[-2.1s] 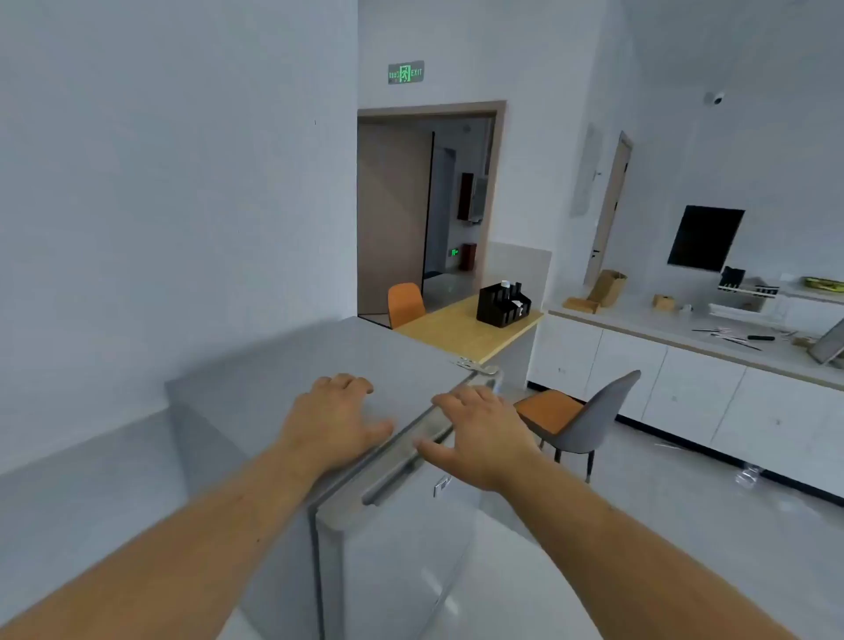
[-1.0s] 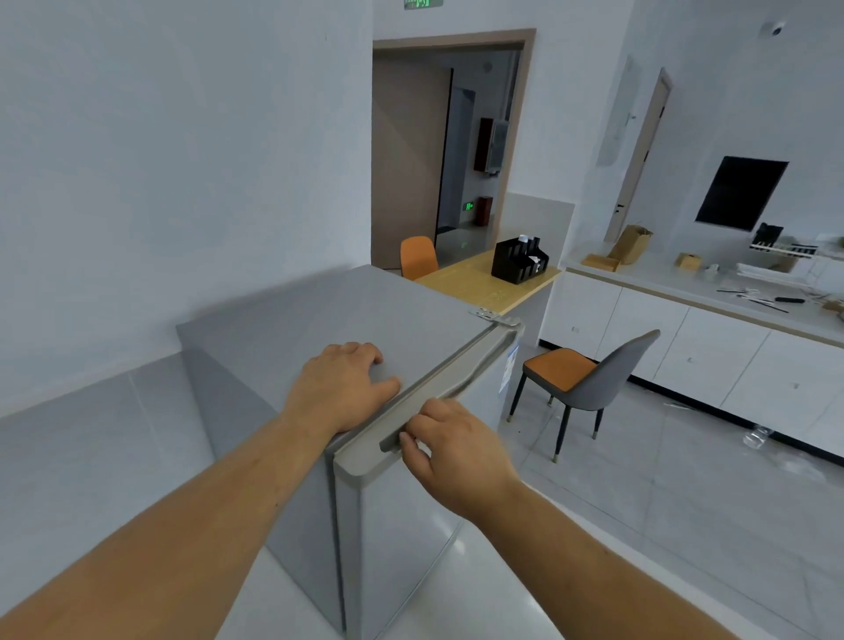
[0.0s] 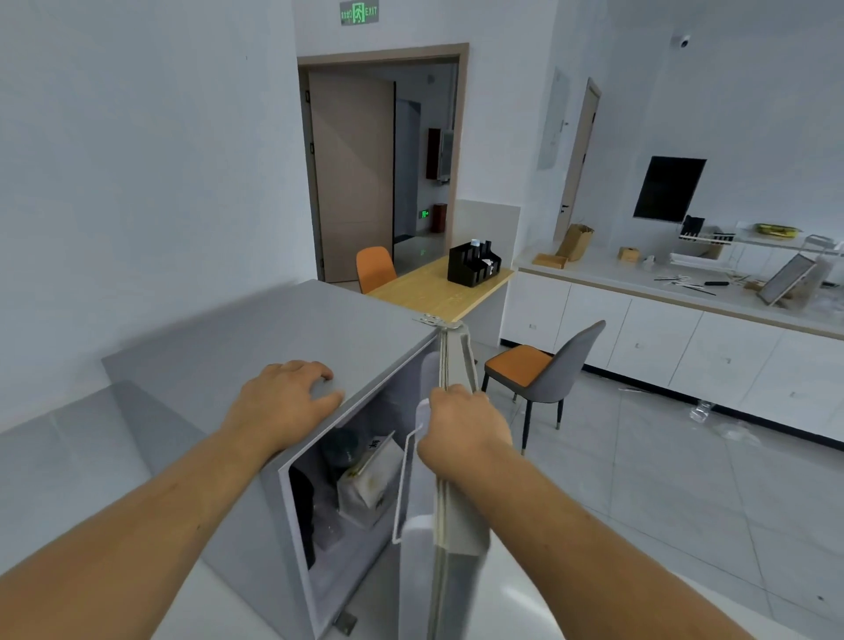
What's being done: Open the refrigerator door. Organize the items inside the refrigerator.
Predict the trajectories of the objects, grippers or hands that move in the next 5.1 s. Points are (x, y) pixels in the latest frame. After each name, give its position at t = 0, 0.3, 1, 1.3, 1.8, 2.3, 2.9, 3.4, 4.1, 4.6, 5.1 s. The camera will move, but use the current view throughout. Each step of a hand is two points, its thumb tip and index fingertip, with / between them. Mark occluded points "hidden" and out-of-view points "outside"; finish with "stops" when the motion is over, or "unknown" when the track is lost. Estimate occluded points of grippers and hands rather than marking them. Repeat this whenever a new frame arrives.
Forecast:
gray refrigerator door: (442, 508) (491, 495) (539, 475) (542, 475) (547, 445) stops
white food package with yellow label: (371, 480) (371, 480) (371, 480) (371, 480) (371, 480) (378, 470) (374, 467) (374, 466) (381, 439) stops
left hand: (339, 388)/(329, 374) (362, 391)/(349, 371) (360, 393)/(359, 376) (368, 402)/(367, 379) (426, 486)/(409, 454) (381, 482)/(350, 469) (376, 472)/(346, 464) (379, 480)/(358, 471) (410, 452)/(379, 452) (388, 491)/(378, 478) (353, 540)/(328, 520)
right hand: (435, 429)/(438, 409) (500, 428)/(503, 401) (586, 403)/(598, 384) (590, 405)/(599, 383) (465, 464)/(464, 446) (384, 460)/(397, 474) (363, 460)/(365, 469) (376, 450)/(378, 459) (388, 420)/(386, 422) (397, 447)/(393, 439) (318, 513)/(338, 491)

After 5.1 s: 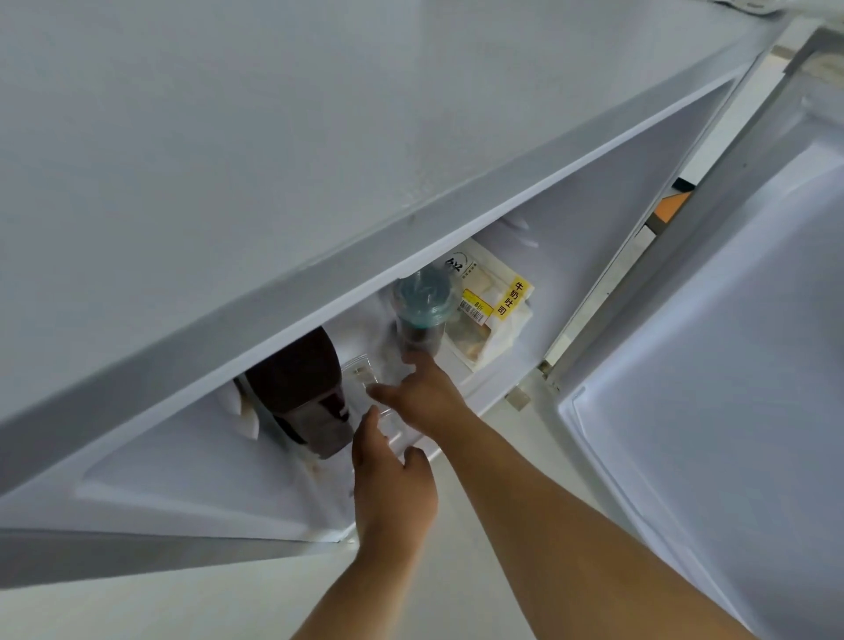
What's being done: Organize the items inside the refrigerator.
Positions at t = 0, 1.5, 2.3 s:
clear plastic cup: (425, 297) (444, 383) (450, 366)
left hand: (406, 447)/(375, 403) (444, 395)/(420, 375) (390, 445)/(372, 407)
right hand: (364, 385)/(402, 353) (473, 377)/(470, 364) (365, 394)/(399, 355)

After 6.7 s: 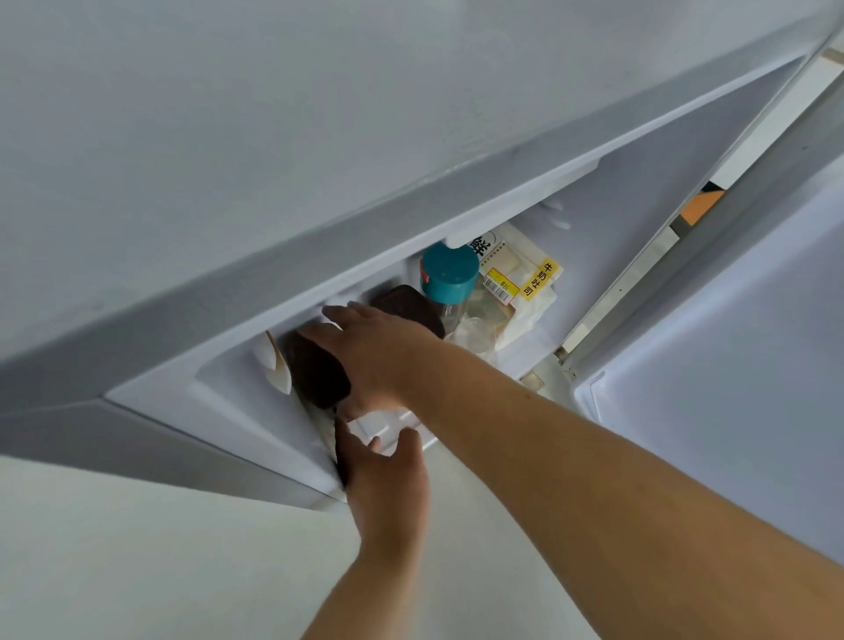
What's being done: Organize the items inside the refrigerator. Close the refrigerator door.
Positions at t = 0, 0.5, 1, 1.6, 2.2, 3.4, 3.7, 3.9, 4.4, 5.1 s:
dark brown lidded container: (319, 369) (347, 355) (360, 367) stops
clear plastic cup: (472, 340) (472, 340) (472, 340) (472, 356) (541, 414) (671, 601) outside outside outside outside
small clear glass: hidden hidden hidden hidden (471, 324) (575, 557) outside outside (483, 632) (312, 615)
left hand: (406, 432)/(360, 402) (388, 403)/(348, 376) (412, 421)/(376, 383) (478, 409)/(450, 363) (475, 385)/(477, 329) (571, 616)/(562, 490) outside/(567, 558) outside/(554, 566) outside/(490, 559) outside/(329, 556)
right hand: (340, 407)/(304, 317) (365, 378)/(337, 319) (404, 384)/(386, 337) (475, 368)/(480, 320) (535, 426)/(550, 377) (666, 623)/(679, 534) outside/(717, 612) outside/(709, 627) outside/(600, 594) outside/(404, 591)

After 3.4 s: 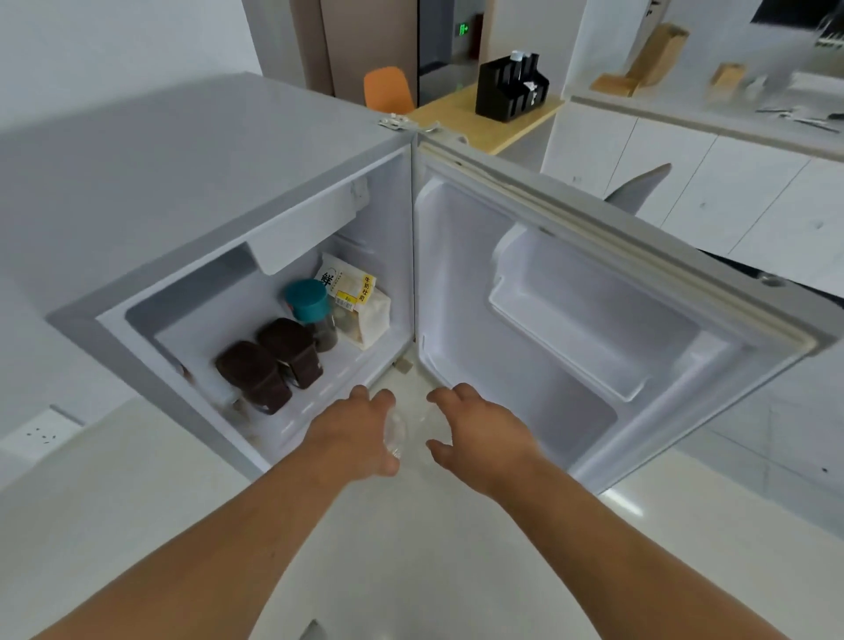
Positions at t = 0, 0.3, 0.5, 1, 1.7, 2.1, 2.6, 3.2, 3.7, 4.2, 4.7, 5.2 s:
clear plastic cup: (435, 428) (443, 453) (436, 460) (400, 480) (300, 529) (240, 525) (210, 527) (203, 524) (208, 523) (201, 525) hidden hidden
small clear glass: (392, 430) (388, 464) (378, 474) (350, 495) (243, 537) (196, 528) (196, 507) (201, 500) (198, 503) (171, 502) stops
left hand: (398, 465)/(387, 402) (398, 506)/(383, 429) (389, 514)/(377, 436) (354, 530)/(354, 458) (241, 574)/(252, 503) (195, 563)/(210, 494) (194, 540)/(210, 475) (190, 531)/(215, 472) (192, 533)/(215, 471) (186, 525)/(183, 491) (226, 498)/(235, 488) (334, 411)/(336, 375)
right hand: (430, 437)/(432, 392) (435, 464)/(437, 413) (427, 471)/(429, 418) (393, 489)/(399, 438) (291, 540)/(298, 492) (232, 540)/(242, 494) (205, 540)/(214, 500) (201, 537)/(211, 501) (207, 537)/(215, 500) (204, 536)/(226, 495) (263, 492)/(291, 460) (351, 402)/(380, 372)

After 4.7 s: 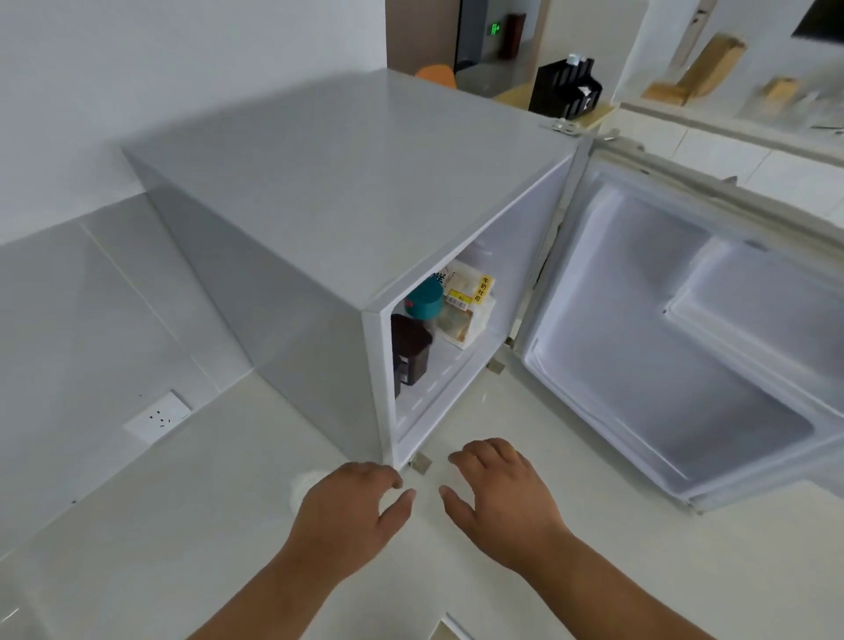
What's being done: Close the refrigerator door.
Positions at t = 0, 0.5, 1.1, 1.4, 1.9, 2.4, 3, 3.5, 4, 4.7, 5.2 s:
gray refrigerator door: (686, 330) (686, 330) (686, 330) (686, 330) (632, 353) (634, 359) (587, 355) (542, 350) (491, 345) (460, 349) (457, 350)
left hand: (412, 490)/(400, 480) (556, 412)/(532, 376) (712, 215)/(657, 111) (652, 172)/(599, 84) (549, 218)/(518, 165) (513, 207)/(513, 167) (513, 201)/(514, 167) (512, 194)/(512, 168) (511, 189)/(511, 173) (552, 186)/(526, 164) (534, 183)/(526, 159)
right hand: (444, 485)/(450, 456) (579, 403)/(581, 375) (793, 189)/outside (835, 162)/outside (795, 257)/(813, 208) (816, 267)/(806, 227) (743, 280)/(728, 277) (663, 267)/(665, 291) (570, 256)/(565, 277) (514, 236)/(515, 251) (508, 240)/(507, 247)

